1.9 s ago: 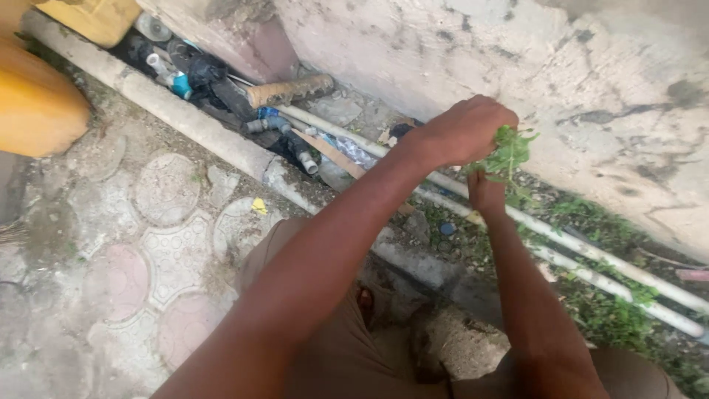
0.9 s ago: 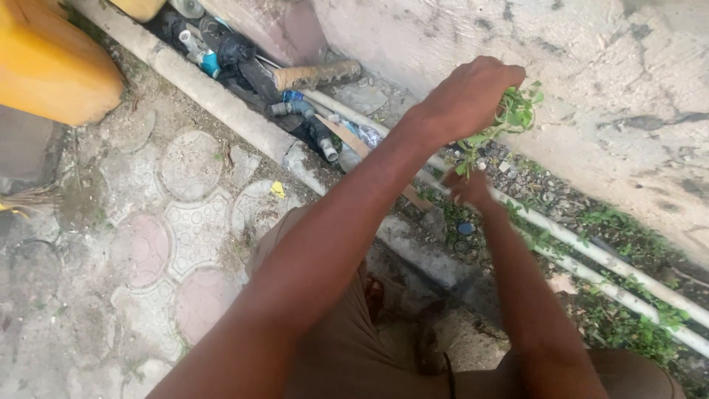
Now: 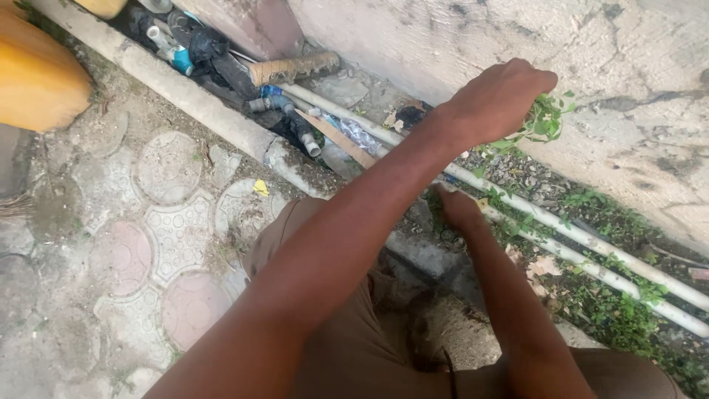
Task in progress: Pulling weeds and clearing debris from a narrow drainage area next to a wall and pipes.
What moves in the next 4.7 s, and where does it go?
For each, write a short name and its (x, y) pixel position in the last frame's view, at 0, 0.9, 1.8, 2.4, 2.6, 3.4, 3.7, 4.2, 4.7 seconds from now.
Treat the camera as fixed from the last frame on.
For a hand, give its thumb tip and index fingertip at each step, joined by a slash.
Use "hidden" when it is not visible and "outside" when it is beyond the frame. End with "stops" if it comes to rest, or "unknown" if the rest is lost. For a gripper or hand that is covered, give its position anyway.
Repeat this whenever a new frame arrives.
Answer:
bunch of green weeds: (539, 120) (523, 128) (528, 132) (525, 132) (535, 132) (532, 136) (540, 131) (487, 126) (475, 126)
left hand: (518, 91)/(537, 92) (504, 104)/(528, 96) (510, 108)/(535, 94) (509, 107)/(531, 98) (517, 108)/(544, 95) (513, 111)/(539, 98) (520, 106)/(550, 92) (467, 111)/(489, 94) (451, 109)/(474, 96)
right hand: (442, 207)/(442, 192) (438, 210)/(442, 211) (438, 195)/(436, 185) (451, 192)/(466, 191) (441, 197)/(443, 196) (438, 205)/(443, 208) (439, 183)/(446, 190) (410, 184)/(425, 174) (412, 192)/(423, 195)

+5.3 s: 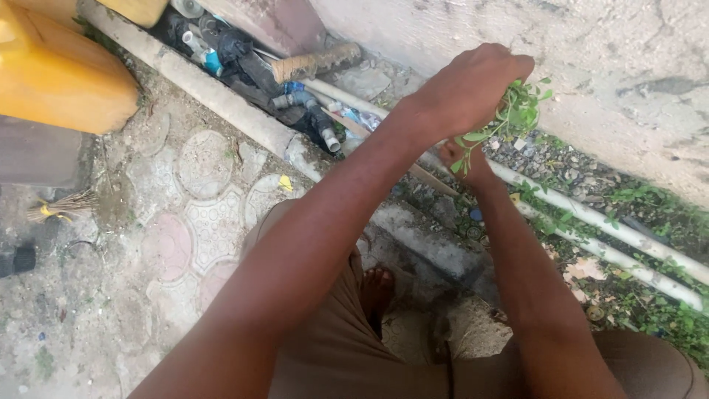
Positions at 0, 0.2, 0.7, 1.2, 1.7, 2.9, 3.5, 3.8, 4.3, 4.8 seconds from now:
bunch of green weeds: (516, 111) (509, 110) (429, 84) (466, 82) (516, 98) (534, 124) (577, 162) (588, 152) (573, 131) (521, 103)
left hand: (495, 90)/(523, 71) (488, 89)/(515, 73) (417, 80)/(422, 57) (456, 73)/(467, 48) (497, 88)/(525, 67) (529, 105)/(524, 117) (570, 167)/(573, 155) (595, 150)/(584, 150) (567, 129)/(597, 97) (504, 94)/(522, 88)
right hand: (444, 144)/(447, 148) (406, 164)/(412, 167) (409, 177)/(410, 179) (418, 174)/(420, 177) (527, 206)/(520, 200) (506, 156)/(511, 168) (593, 153)/(579, 161) (609, 136)/(610, 144) outside (537, 194)/(530, 181)

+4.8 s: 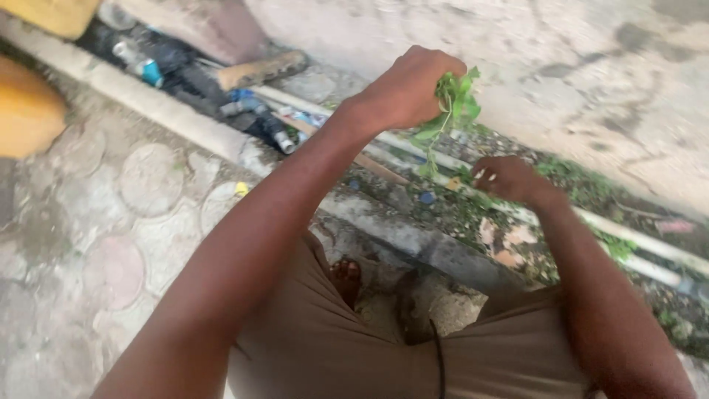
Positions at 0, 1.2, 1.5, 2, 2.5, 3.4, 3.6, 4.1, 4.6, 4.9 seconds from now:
bunch of green weeds: (455, 104) (427, 89) (438, 89) (446, 89) (450, 91) (446, 87) (446, 87) (444, 86) (447, 85) (439, 92)
flat wooden slat: (363, 162) (503, 174) (663, 249) outside (492, 191) (435, 188) (534, 237) (427, 176) (522, 211) (388, 190)
left hand: (439, 97)/(454, 90) (420, 82)/(427, 70) (428, 85)/(433, 80) (431, 83)/(449, 67) (435, 84)/(445, 79) (430, 76)/(440, 75) (429, 79)/(440, 72) (428, 76)/(435, 76) (426, 74)/(448, 57) (434, 78)/(436, 76)
right hand: (479, 186)/(472, 175) (537, 209)/(547, 186) (692, 284)/(698, 298) outside (468, 199)/(479, 199) (431, 173)/(439, 177) (520, 221)/(523, 218) (424, 159)/(430, 166) (486, 221)/(525, 226) (397, 182)/(403, 186)

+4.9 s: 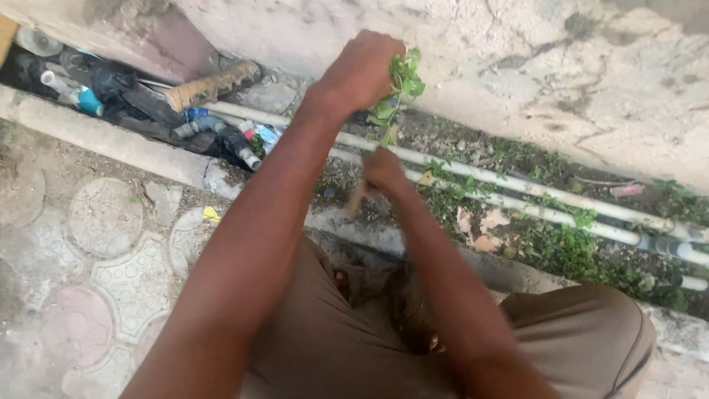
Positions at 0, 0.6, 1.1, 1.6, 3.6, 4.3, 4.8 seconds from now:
bunch of green weeds: (401, 84) (416, 78) (414, 76) (418, 79) (410, 94) (419, 91) (409, 93)
flat wooden slat: (363, 186) (473, 191) (635, 237) (624, 256) hidden (288, 144) (275, 143)
left hand: (395, 72)/(396, 70) (394, 68)/(404, 65) (395, 72)/(407, 61) (406, 76)/(409, 67) (397, 84)/(403, 74) (401, 85)/(413, 66) (401, 82)/(405, 76)
right hand: (369, 178)/(375, 181) (455, 196)/(433, 189) (624, 245)/(587, 234) (601, 265)/(577, 250) unknown

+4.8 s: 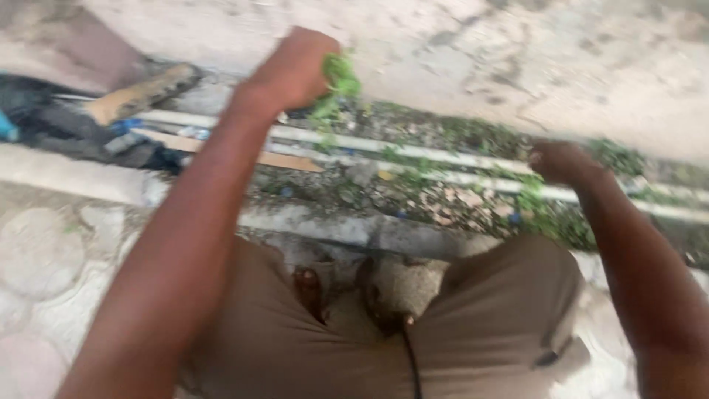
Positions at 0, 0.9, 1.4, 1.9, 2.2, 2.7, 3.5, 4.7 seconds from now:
bunch of green weeds: (337, 84) (282, 91) (280, 90) (389, 105) (452, 129) (418, 97) (389, 79) (389, 88)
left hand: (326, 74)/(330, 67) (279, 95)/(288, 74) (271, 96)/(285, 69) (398, 113)/(404, 101) (455, 131)/(455, 126) (423, 100)/(425, 95) (381, 82)/(395, 66) (376, 87)/(390, 72)
right hand: (525, 170)/(523, 162) (512, 194)/(534, 193) (519, 196)/(535, 199) (535, 107)/(529, 108) (468, 111)/(467, 116) (455, 98)/(449, 78) (385, 160)/(417, 152) (408, 152)/(406, 158)

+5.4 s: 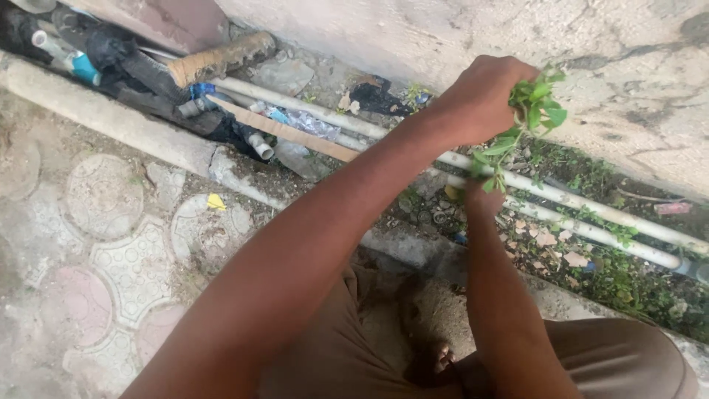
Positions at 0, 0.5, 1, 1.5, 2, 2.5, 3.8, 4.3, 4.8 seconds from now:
bunch of green weeds: (532, 110) (540, 113) (539, 110) (544, 170) (535, 129) (528, 126) (560, 159) (561, 134) (557, 134)
left hand: (522, 107)/(537, 99) (522, 110)/(543, 90) (525, 104)/(541, 90) (536, 169)/(549, 163) (512, 129)/(537, 103) (499, 117)/(527, 83) (532, 150)/(556, 133) (541, 130)/(563, 113) (537, 125)/(558, 100)
right hand: (481, 172)/(486, 177) (465, 189)/(482, 181) (491, 166)/(494, 176) (567, 169)/(567, 193) (607, 126)/(571, 145) (478, 166)/(479, 158) (584, 144)/(584, 138) (598, 145)/(585, 143) (591, 213)/(599, 220)

